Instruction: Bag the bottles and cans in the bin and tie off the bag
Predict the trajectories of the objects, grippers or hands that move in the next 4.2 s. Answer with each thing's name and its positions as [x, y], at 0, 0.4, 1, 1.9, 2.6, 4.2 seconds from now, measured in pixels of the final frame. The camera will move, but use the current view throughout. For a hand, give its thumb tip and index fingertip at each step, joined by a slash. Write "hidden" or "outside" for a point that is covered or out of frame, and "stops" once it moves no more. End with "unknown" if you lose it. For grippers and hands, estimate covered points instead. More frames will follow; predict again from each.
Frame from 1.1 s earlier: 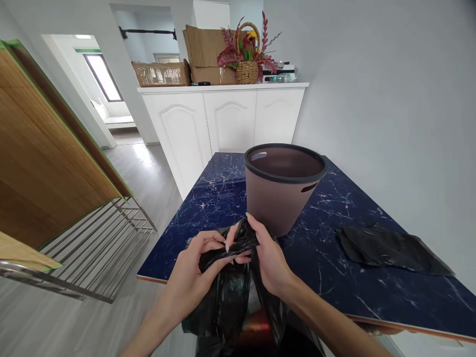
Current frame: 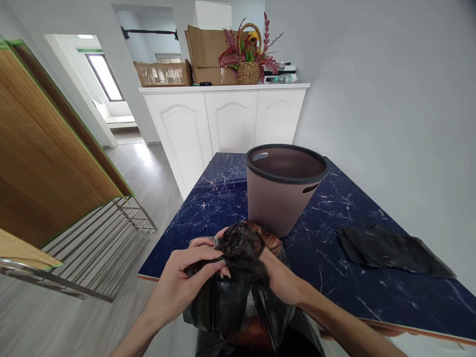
filled black garbage bag: [239, 288] [237, 291] [239, 291] [236, 288] [236, 281] [379, 190]
left hand: [225, 257]/[227, 274] [233, 267]/[239, 277] [227, 258]/[234, 260] [239, 235]/[248, 255] [219, 223]/[218, 237] [204, 231]/[205, 237]
right hand: [227, 268]/[216, 249] [221, 254]/[211, 260] [240, 266]/[222, 278] [255, 246]/[244, 258] [280, 296]/[270, 307] [407, 173]/[421, 173]

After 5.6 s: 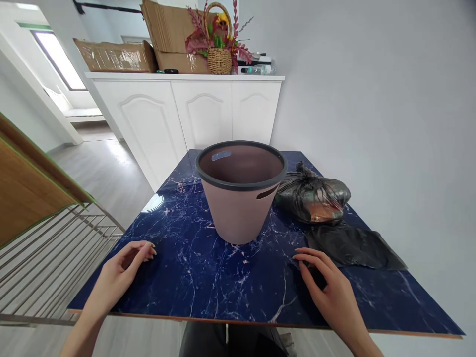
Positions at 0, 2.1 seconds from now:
empty black bin liner: [353, 247] [330, 298]
right hand: [302, 265]/[295, 259] [366, 307]/[337, 284]

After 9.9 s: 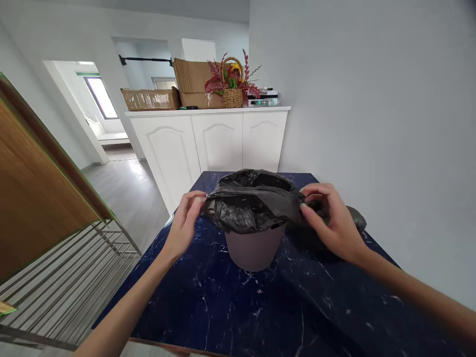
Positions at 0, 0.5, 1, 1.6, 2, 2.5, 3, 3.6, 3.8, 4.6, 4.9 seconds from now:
mauve plastic waste bin: [254, 228] [254, 228] [254, 228] [246, 234] [269, 272] [361, 276] [423, 278] stops
empty black bin liner: [254, 201] [258, 212] [256, 211] [243, 222] [269, 257] [368, 255] [427, 254] stops
left hand: [198, 201]/[205, 200] [217, 253]/[225, 261] [222, 269]/[227, 260] [196, 276]/[195, 268] [196, 275]/[196, 269] [197, 273]/[197, 267] [199, 272]/[198, 266] [222, 236]/[216, 222] [225, 224]/[219, 213] stops
right hand: [303, 206]/[300, 192] [300, 243]/[298, 231] [300, 244]/[302, 248] [252, 236]/[264, 230] [284, 292]/[309, 291] unknown

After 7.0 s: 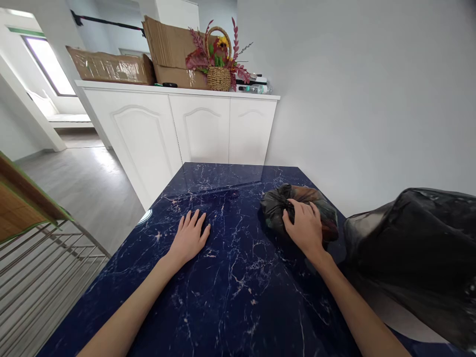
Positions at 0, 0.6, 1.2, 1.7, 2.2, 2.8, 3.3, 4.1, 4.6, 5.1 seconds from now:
filled black garbage bag: [297, 211] [243, 221] [240, 230] [236, 228] [237, 226] [234, 223] [229, 228] [231, 227] [231, 224] [231, 222]
left hand: [209, 226]/[206, 214] [223, 230]/[224, 219] [219, 232]/[220, 231] [203, 220]/[201, 211] [195, 213]/[195, 211] [206, 223]/[211, 212] [218, 236]/[214, 249] [229, 238]/[224, 238] [233, 245]/[221, 238] [214, 236]/[212, 228]
right hand: [286, 210]/[288, 201] [234, 247]/[224, 231] [248, 235]/[241, 224] [246, 235]/[244, 240] [249, 231]/[237, 231] [266, 223]/[265, 207] [250, 235]/[242, 230] [260, 235]/[258, 246] [252, 241]/[250, 251] [250, 241]/[247, 246]

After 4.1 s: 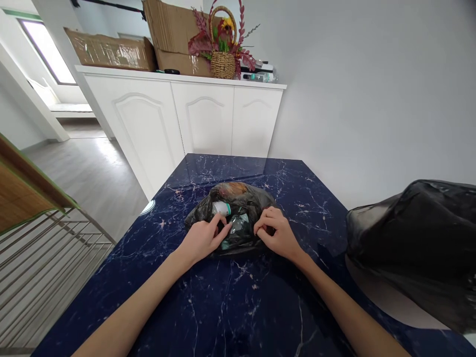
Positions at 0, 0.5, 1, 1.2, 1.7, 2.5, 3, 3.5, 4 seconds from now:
clear plastic bottle with teal cap: [238, 226] [238, 226] [238, 226] [224, 212] [219, 208] [223, 202] [222, 190] [150, 190] [149, 194]
left hand: [231, 226]/[226, 226] [234, 233]/[223, 226] [216, 225]/[214, 217] [212, 218]/[208, 209] [206, 214]/[201, 205] [211, 200]/[208, 199] [201, 174]/[190, 173] [139, 149]/[118, 153] [148, 174]/[119, 158]
right hand: [262, 224]/[260, 234] [254, 230]/[252, 239] [252, 229]/[248, 234] [249, 231]/[242, 225] [248, 230]/[241, 226] [249, 231]/[241, 228] [249, 230]/[242, 227] [254, 226]/[247, 223] [254, 225]/[248, 222]

